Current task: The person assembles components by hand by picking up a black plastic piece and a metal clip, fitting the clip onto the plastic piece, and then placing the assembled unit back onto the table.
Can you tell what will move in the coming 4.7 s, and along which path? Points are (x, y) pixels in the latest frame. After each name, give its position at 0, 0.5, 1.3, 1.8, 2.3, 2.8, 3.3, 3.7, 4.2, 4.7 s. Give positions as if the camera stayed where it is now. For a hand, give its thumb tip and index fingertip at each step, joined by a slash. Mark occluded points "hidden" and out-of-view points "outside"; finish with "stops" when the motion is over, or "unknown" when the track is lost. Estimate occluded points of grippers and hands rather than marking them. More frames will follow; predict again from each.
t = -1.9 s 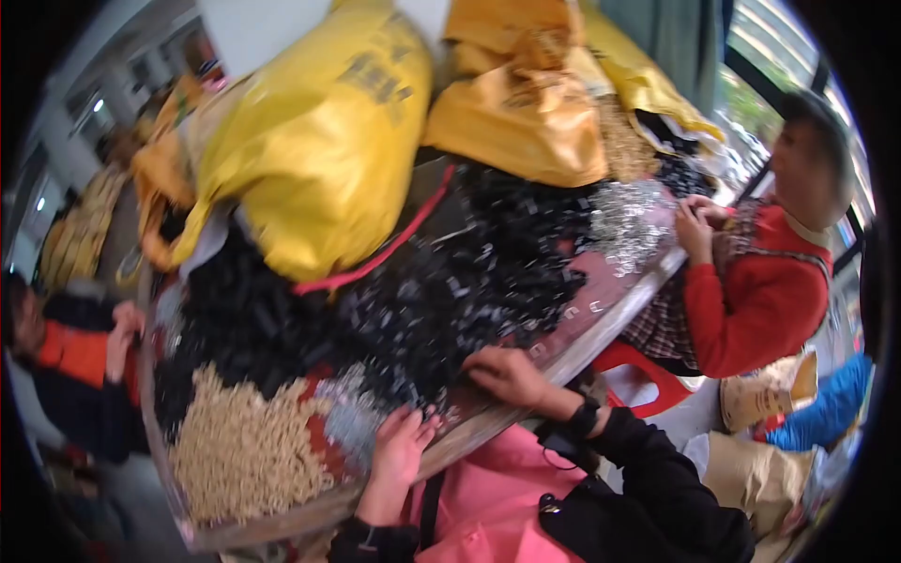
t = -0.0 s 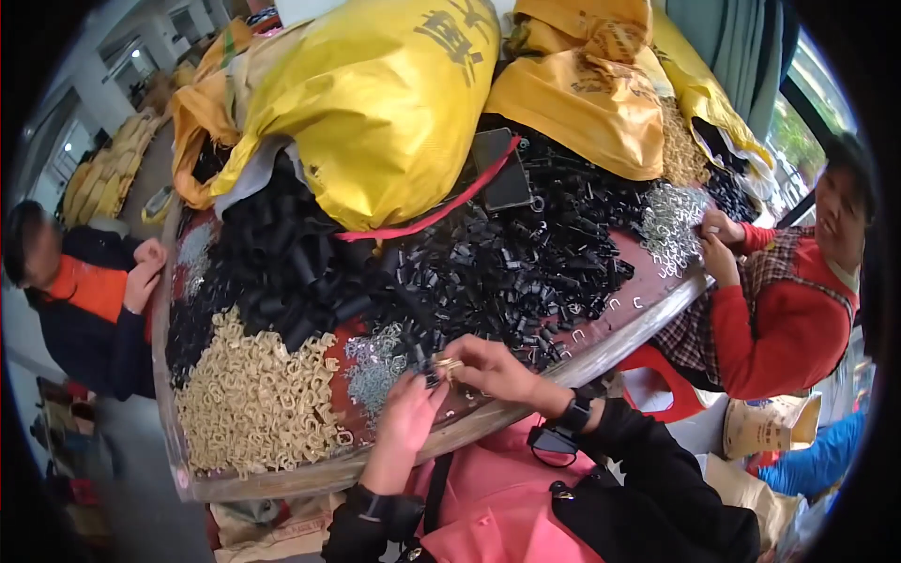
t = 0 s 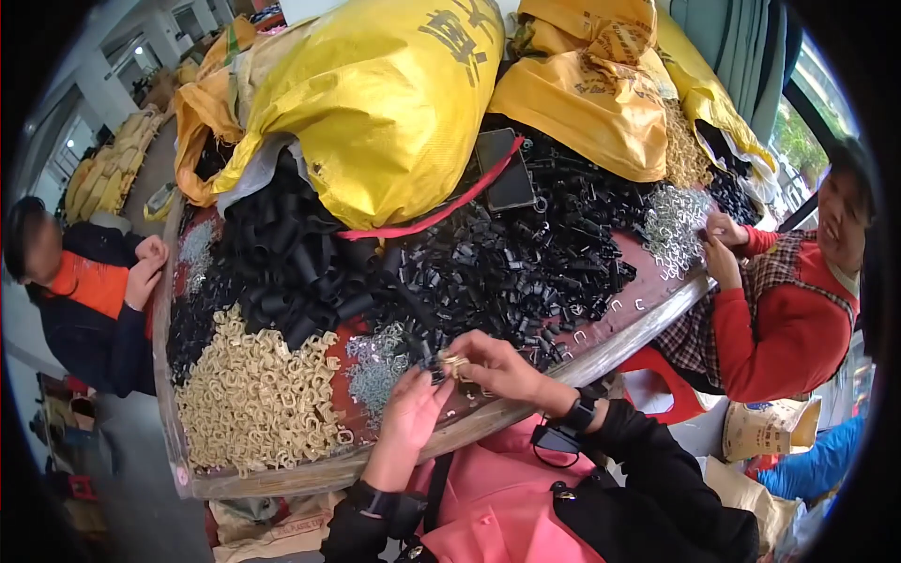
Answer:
black plastic latch body: (434, 372) (458, 361) (460, 370) (463, 371) (458, 374) (453, 376) (444, 381) (462, 383) (477, 401) (492, 397)
beige plastic ring piece: (452, 363) (476, 361) (475, 369) (464, 381) (465, 387) (459, 389) (450, 394) (469, 394) hidden hidden
left hand: (422, 375)/(430, 362) (448, 375)/(453, 363) (455, 390)/(455, 373) (458, 390)/(461, 377) (455, 388)/(460, 377) (449, 394)/(456, 382) (447, 399)/(452, 387) (460, 398)/(463, 386) (470, 404)/(479, 396) (491, 405)/(496, 394)
right hand: (459, 366)/(452, 360) (476, 360)/(476, 355) (482, 364)/(475, 365) (475, 379)/(472, 366) (540, 342)/(544, 331) (542, 347)/(538, 329) (539, 352)/(536, 337) (503, 390)/(493, 370) (484, 414)/(480, 392) (550, 364)/(559, 341)

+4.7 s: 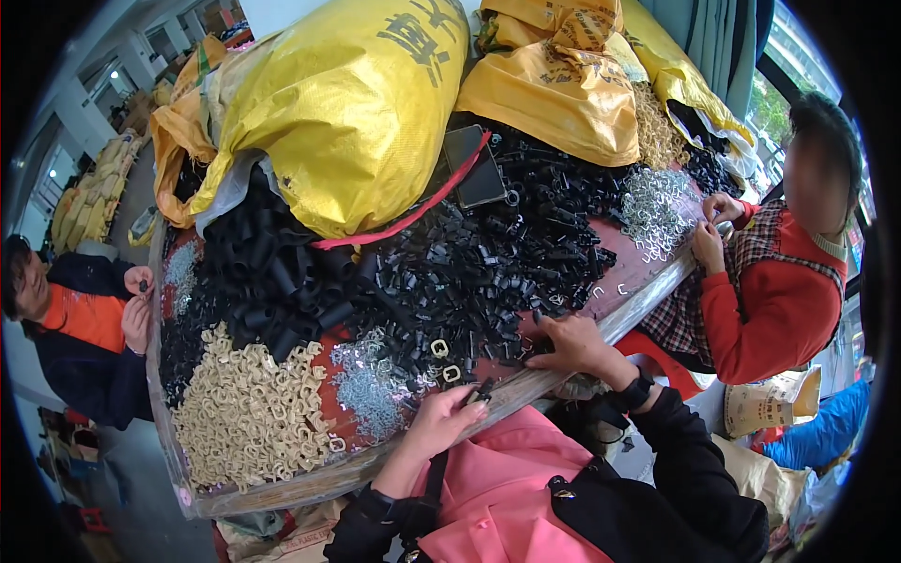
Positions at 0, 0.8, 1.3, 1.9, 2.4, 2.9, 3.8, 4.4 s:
black plastic latch body: (479, 394) (482, 367) (492, 391) (458, 402) (379, 413) (361, 413) (341, 408) (371, 406)
black plastic tube sleeve: hidden hidden hidden hidden hidden hidden (334, 369) (393, 383)
left hand: (478, 402)/(483, 391) (481, 376)/(484, 363) (484, 392)/(493, 377) (452, 402)/(463, 388) (380, 419)/(388, 398) (346, 423)/(350, 404) (329, 420)/(330, 404) (351, 417)/(358, 401)
right hand: (536, 356)/(543, 332) (498, 368)/(489, 344) (497, 403)/(486, 382) (468, 414)/(455, 393) (384, 398)/(371, 386) (355, 313)/(350, 306) (345, 362)/(322, 360) (406, 392)/(379, 369)

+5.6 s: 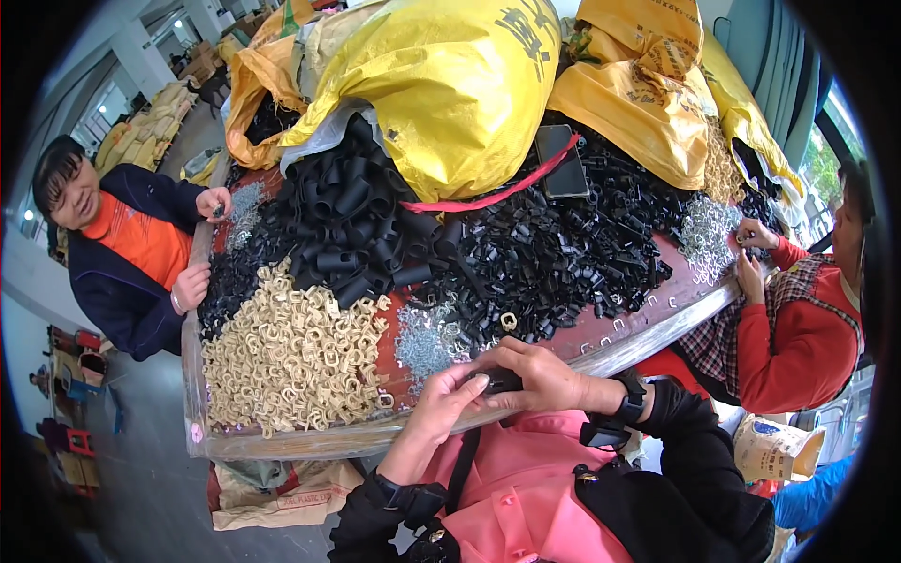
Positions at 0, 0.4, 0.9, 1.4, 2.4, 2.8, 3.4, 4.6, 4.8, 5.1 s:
black plastic tube sleeve: (501, 381) (507, 391) (512, 386) (518, 382) (585, 404) (609, 423) hidden hidden hidden hidden
left hand: (483, 377)/(487, 363) (483, 380)/(476, 346) (494, 395)/(478, 344) (499, 393)/(483, 344) (531, 379)/(520, 336) (521, 370)/(521, 348) (520, 365)/(521, 363) (456, 310)/(453, 299) (478, 332)/(471, 313) (501, 357)/(498, 332)
right hand: (495, 406)/(483, 360) (508, 429)/(462, 370) (517, 425)/(474, 363) (524, 421)/(485, 358) (582, 423)/(564, 412) (611, 424)/(611, 413) (577, 348)/(578, 338) (489, 328)/(487, 316) (518, 327)/(509, 315) (536, 294)/(528, 280)

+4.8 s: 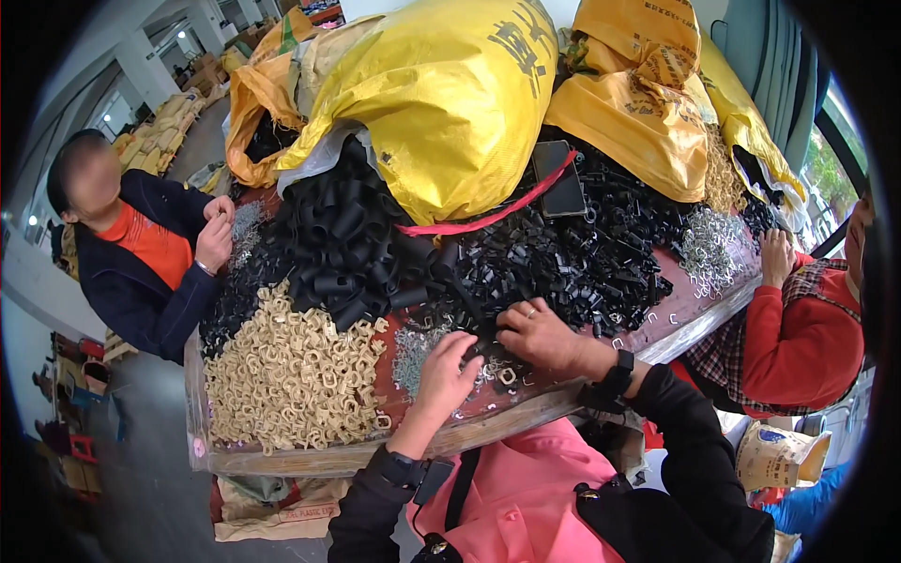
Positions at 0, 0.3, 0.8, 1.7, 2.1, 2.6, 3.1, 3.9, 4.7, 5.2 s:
left hand: (475, 355)/(468, 336) (498, 379)/(496, 355) (492, 363)/(490, 355) (563, 390)/(563, 372) (556, 381)/(554, 362) (545, 367)/(546, 361) (512, 370)/(506, 362) (535, 393)/(524, 374) (384, 374)/(378, 363) (382, 355)/(375, 342)
right hand: (516, 349)/(507, 338) (534, 316)/(526, 303) (564, 369)/(564, 361) (586, 356)/(593, 343) (586, 341)/(588, 336) (560, 372)/(560, 363) (557, 347)/(562, 344) (534, 364)/(534, 357) (579, 352)/(580, 341) (560, 371)/(559, 363)

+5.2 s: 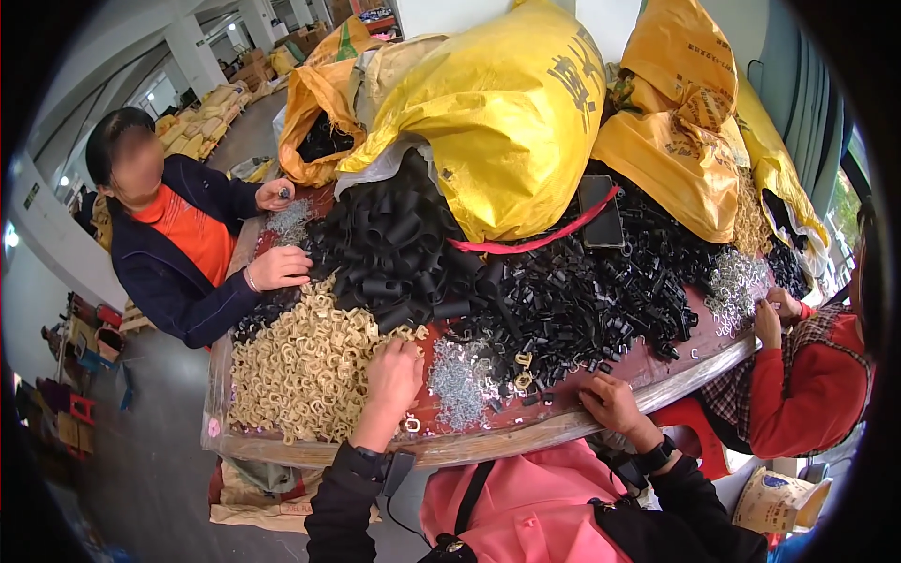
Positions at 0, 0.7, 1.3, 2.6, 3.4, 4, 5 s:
black plastic latch body: hidden (531, 343) (552, 399) (468, 404) (465, 421) (455, 426) (469, 421)
left hand: (417, 362)/(412, 348) (535, 350)/(533, 334) (553, 410)/(556, 389) (476, 421)/(472, 404) (467, 429)/(458, 412) (457, 429)/(458, 418) (495, 425)/(493, 422)
right hand: (585, 395)/(584, 387) (629, 343)/(632, 329) (652, 334)/(658, 329) (490, 417)/(491, 410) (490, 425)/(488, 419) (505, 422)/(504, 415) (504, 431)/(505, 425)

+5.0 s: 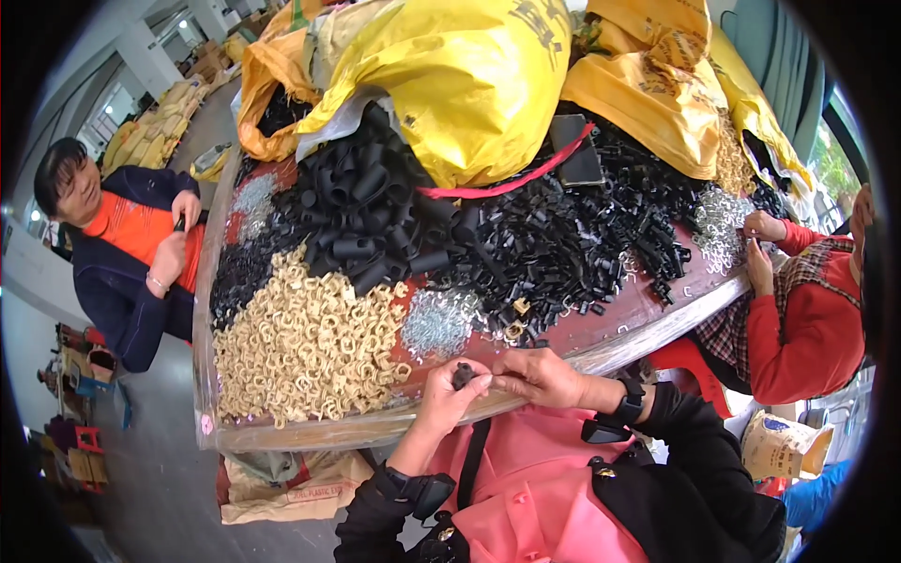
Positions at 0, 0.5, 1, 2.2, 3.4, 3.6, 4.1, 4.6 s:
black plastic latch body: (463, 376) (471, 371) (493, 360) (497, 372) (502, 334) (501, 336) (500, 341) (498, 350)
U-shaped metal clip: hidden hidden hidden hidden (518, 337) (518, 340) (515, 341) (514, 356)
left hand: (490, 377)/(488, 375) (498, 370)/(496, 370) (489, 359)/(502, 347) (485, 377)/(501, 368) (493, 347)/(505, 333) (492, 351)/(502, 336) (491, 356)/(499, 340) (488, 366)/(501, 348)
right hand: (501, 383)/(501, 376) (509, 373)/(511, 370) (523, 368)/(524, 361) (541, 347)/(548, 341) (524, 330)/(512, 332) (523, 335)/(518, 339) (520, 338)/(522, 350) (521, 350)/(521, 357)

